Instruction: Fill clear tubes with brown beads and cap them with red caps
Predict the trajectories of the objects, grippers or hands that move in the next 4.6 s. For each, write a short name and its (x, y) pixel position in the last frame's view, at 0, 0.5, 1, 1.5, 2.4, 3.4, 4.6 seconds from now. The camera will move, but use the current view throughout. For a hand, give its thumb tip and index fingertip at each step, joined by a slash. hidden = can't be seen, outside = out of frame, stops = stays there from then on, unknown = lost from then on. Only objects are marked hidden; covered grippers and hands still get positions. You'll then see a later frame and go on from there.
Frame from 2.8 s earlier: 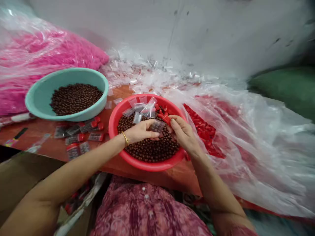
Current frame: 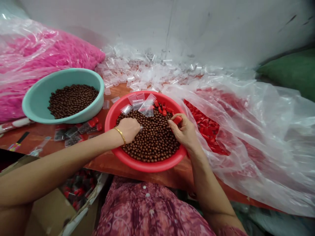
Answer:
clear plastic tube: (140, 127) (157, 124) (154, 126) (154, 129) (145, 129) hidden hidden
red cap: (177, 120) (181, 118) (170, 120) (158, 122) (145, 124) (102, 123) (75, 147)
clear plastic tube: (127, 109) (127, 109) (127, 109) (127, 109) (127, 109) (127, 109) (137, 128)
red cap: hidden hidden hidden hidden hidden (174, 109) (164, 111)
left hand: (134, 130)/(134, 132) (158, 131)/(158, 127) (156, 132)/(158, 127) (157, 135)/(160, 131) (151, 132)/(146, 134) (110, 124)/(103, 127) (133, 131)/(131, 130)
right hand: (168, 121)/(171, 122) (175, 119)/(174, 119) (172, 120)/(165, 119) (162, 122)/(153, 121) (147, 127)/(145, 120) (170, 107)/(171, 106) (168, 116)/(166, 114)

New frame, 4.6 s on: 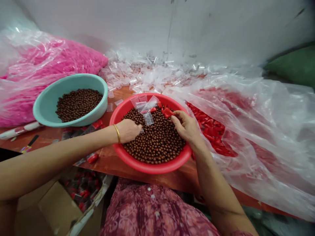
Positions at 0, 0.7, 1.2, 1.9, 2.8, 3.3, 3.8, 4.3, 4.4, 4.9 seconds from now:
clear plastic tube: (141, 130) (162, 124) (160, 128) (158, 131) (157, 130) (162, 140) (157, 141) (125, 140) (118, 140) (87, 139)
red cap: (167, 113) (173, 112) (162, 121) (166, 124) (161, 125) (168, 139) (162, 141) (82, 137) (81, 138) (77, 140)
clear plastic tube: (149, 119) (149, 119) (149, 119) (149, 119) (149, 119) (149, 119) (149, 119) (149, 119) (149, 119) (156, 124)
red cap: hidden hidden hidden hidden hidden hidden hidden (165, 106) (168, 107) (174, 113)
left hand: (137, 132)/(135, 131) (166, 130)/(168, 124) (164, 135)/(164, 128) (159, 140)/(160, 137) (164, 139)/(162, 133) (164, 147)/(160, 144) (160, 145)/(158, 143) (83, 136)/(81, 136) (91, 134)/(89, 131) (146, 134)/(145, 137)
right hand: (172, 117)/(170, 115) (175, 116)/(173, 116) (170, 124)/(162, 117) (163, 131)/(161, 125) (164, 131)/(156, 119) (168, 119)/(157, 121) (163, 114)/(148, 114) (165, 111)/(166, 107) (169, 110)/(168, 106) (180, 117)/(176, 114)

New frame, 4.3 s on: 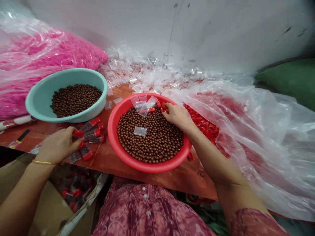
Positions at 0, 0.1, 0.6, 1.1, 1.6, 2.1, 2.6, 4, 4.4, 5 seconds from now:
clear plastic tube: (124, 138) (117, 137) (83, 134) stops
clear plastic tube: (140, 131) (140, 131) (151, 129) (161, 127) (156, 123) (156, 127) (156, 132) hidden hidden hidden
red cap: (164, 107) (167, 107) (173, 114) (176, 109) (171, 115) (162, 121) (162, 130) hidden hidden hidden
clear plastic tube: hidden hidden hidden hidden hidden hidden hidden (143, 113) (148, 117) (154, 123)
red cap: hidden hidden hidden hidden hidden hidden hidden (166, 107) (171, 109) (173, 108)
left hand: (80, 133)/(77, 132) (88, 131)/(86, 127) (145, 133)/(143, 136) (160, 133)/(162, 130) (165, 132)/(161, 126) (162, 134)/(162, 129) (159, 138)/(158, 136) (113, 124)/(119, 119) unknown
right hand: (164, 111)/(165, 108) (168, 111)/(167, 107) (179, 118)/(175, 115) (179, 113)/(177, 112) (170, 120)/(170, 118) (164, 124)/(157, 116) (164, 127)/(156, 125) (168, 113)/(165, 113) (171, 116)/(169, 113) (171, 115)/(170, 112)

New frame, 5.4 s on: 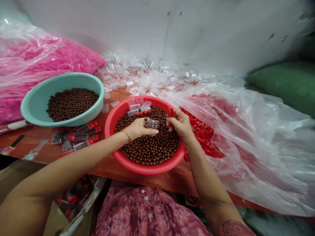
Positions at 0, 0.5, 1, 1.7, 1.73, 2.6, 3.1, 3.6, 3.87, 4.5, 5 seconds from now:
clear plastic tube: (152, 123) (152, 127) (155, 134) (151, 130) (151, 130) (150, 136) (138, 137) (143, 143) (145, 146) (144, 144) (143, 142)
red cap: (171, 113) (164, 117) (161, 116) (157, 127) (157, 128) (157, 134) (143, 134) (145, 144) (151, 144) (148, 146) (148, 138)
left hand: (159, 134)/(155, 126) (159, 136)/(155, 130) (160, 143)/(157, 138) (157, 137)/(156, 133) (156, 137)/(156, 134) (152, 141)/(149, 137) (146, 141)/(142, 137) (144, 149)/(143, 143) (145, 150)/(143, 146) (143, 147)/(142, 145) (148, 146)/(145, 144)
right hand: (166, 119)/(167, 117) (159, 123)/(159, 120) (160, 121)/(156, 117) (162, 135)/(153, 124) (162, 135)/(153, 126) (166, 105)/(145, 113) (153, 109)/(133, 119) (137, 124)/(126, 120) (146, 114)/(126, 124) (144, 118)/(132, 119) (150, 112)/(137, 121)

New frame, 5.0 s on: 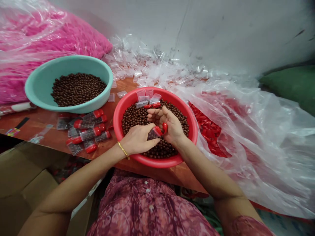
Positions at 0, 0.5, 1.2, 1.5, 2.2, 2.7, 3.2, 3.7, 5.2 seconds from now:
clear plastic tube: (153, 134) (153, 133) (147, 129) (151, 136) (153, 137) hidden hidden hidden hidden
red cap: (159, 131) (158, 130) (151, 126) (154, 134) (158, 134) (108, 116) (105, 117) hidden hidden
red cap: (156, 105) (156, 105) (156, 105) (156, 105) (156, 104) (156, 104) (158, 116) (165, 113) (173, 109)
left hand: (158, 139)/(154, 137) (159, 138)/(156, 136) (158, 134)/(157, 127) (153, 140)/(153, 136) (157, 142)/(154, 140) (112, 120)/(109, 117) (105, 120)/(106, 114) (149, 110)/(143, 105) (147, 122)/(149, 124)
right hand: (164, 103)/(149, 112) (169, 104)/(145, 115) (155, 97)/(145, 108) (143, 112)/(132, 113) (182, 96)/(153, 105) (152, 112)/(151, 106) (163, 117)/(162, 116) (166, 120)/(165, 118) (175, 115)/(171, 106)

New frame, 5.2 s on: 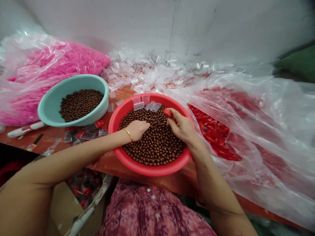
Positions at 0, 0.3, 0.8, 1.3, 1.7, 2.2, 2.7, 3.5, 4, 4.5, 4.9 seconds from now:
clear plastic tube: hidden (154, 124) (152, 127) (150, 122) (150, 122) (149, 121) (151, 125) (151, 127) (152, 131) (155, 130) (157, 141)
red cap: (168, 113) (170, 111) (167, 114) (164, 116) (164, 117) (174, 114) (174, 114) (155, 122) (155, 127) (158, 128) (158, 140)
left hand: (143, 129)/(146, 131) (155, 131)/(157, 123) (159, 129)/(157, 126) (159, 128)/(155, 125) (158, 127)/(155, 125) (160, 129)/(155, 125) (161, 131)/(156, 128) (158, 135)/(158, 131) (154, 138)/(152, 136) (159, 138)/(156, 137) (158, 143)/(157, 138)
right hand: (168, 119)/(164, 110) (171, 116)/(166, 110) (166, 116)/(164, 116) (167, 116)/(165, 117) (164, 121)/(164, 117) (167, 120)/(171, 119) (173, 114)/(168, 116) (159, 128)/(152, 117) (160, 133)/(152, 121) (166, 122)/(155, 124) (158, 114)/(149, 105)

